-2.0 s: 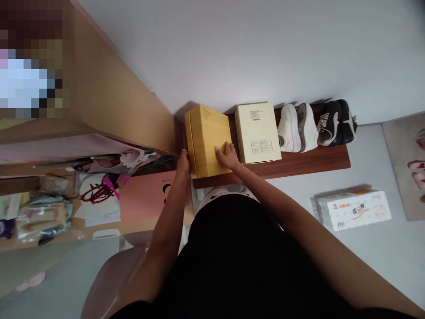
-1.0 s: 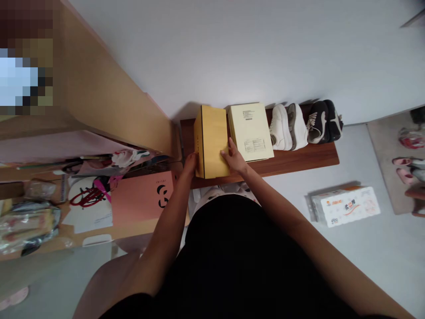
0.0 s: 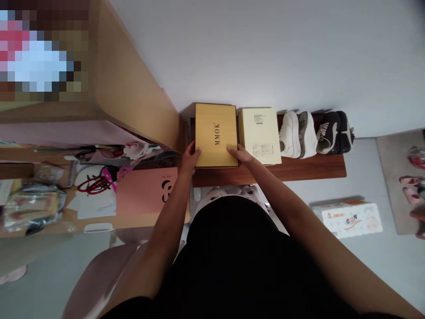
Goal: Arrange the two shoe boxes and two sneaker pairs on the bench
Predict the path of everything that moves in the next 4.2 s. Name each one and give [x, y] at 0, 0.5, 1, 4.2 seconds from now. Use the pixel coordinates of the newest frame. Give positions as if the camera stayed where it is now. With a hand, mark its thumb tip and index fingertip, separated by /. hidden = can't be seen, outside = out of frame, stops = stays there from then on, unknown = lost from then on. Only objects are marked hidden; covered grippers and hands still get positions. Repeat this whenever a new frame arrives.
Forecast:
left hand: [200, 148]/[195, 141] [200, 151]/[196, 144] [199, 149]/[191, 141] [249, 155]/[248, 152]
right hand: [225, 147]/[227, 146] [224, 149]/[227, 144] [253, 151]/[256, 143] [281, 149]/[276, 142]

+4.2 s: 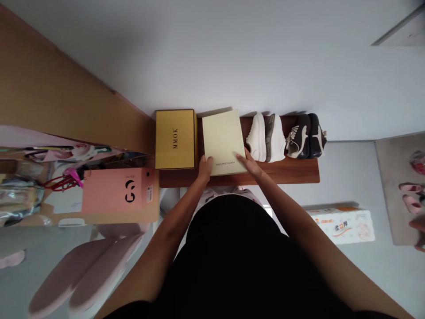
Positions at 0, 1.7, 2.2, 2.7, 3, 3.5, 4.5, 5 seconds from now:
cream shoe box: [224, 143] [216, 136] stops
white sneaker: [257, 137] [257, 137] [257, 135] [251, 134] [247, 133] stops
white sneaker: [275, 137] [275, 138] [272, 136] [271, 132] [268, 131] [265, 132] [266, 136] [266, 136]
left hand: [211, 158]/[212, 155] [254, 157]/[243, 143] [260, 159]/[254, 151] [259, 157]/[255, 150] [260, 152]/[254, 147] [258, 149]/[254, 147] [296, 162]/[290, 152] [298, 156]/[297, 151]
right hand: [236, 154]/[237, 146] [276, 155]/[282, 151] [268, 158]/[270, 152] [266, 157]/[269, 152] [263, 155]/[264, 150] [262, 152]/[259, 150] [307, 156]/[311, 153] [307, 155]/[310, 154]

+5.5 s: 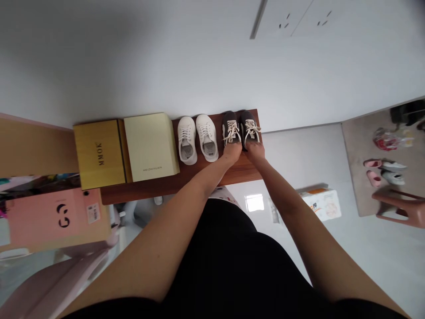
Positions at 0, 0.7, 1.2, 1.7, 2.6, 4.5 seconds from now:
cream shoe box: [150, 147] [150, 147] [157, 147] [153, 156] [150, 147] [150, 147]
left hand: [238, 151]/[238, 148] [174, 189]/[173, 197] [109, 176]/[115, 179] unknown
right hand: [246, 152]/[247, 149] [218, 190]/[218, 187] [163, 172]/[164, 175] [143, 179]/[159, 174] [158, 186]/[156, 183] [216, 162]/[217, 160]

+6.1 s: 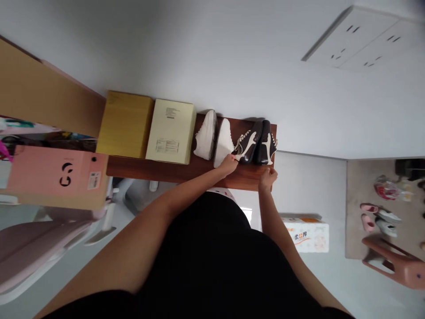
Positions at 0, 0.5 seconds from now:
left hand: [239, 164]/[238, 162] [177, 174]/[181, 172]
right hand: [269, 168]/[270, 168] [215, 171]/[217, 170]

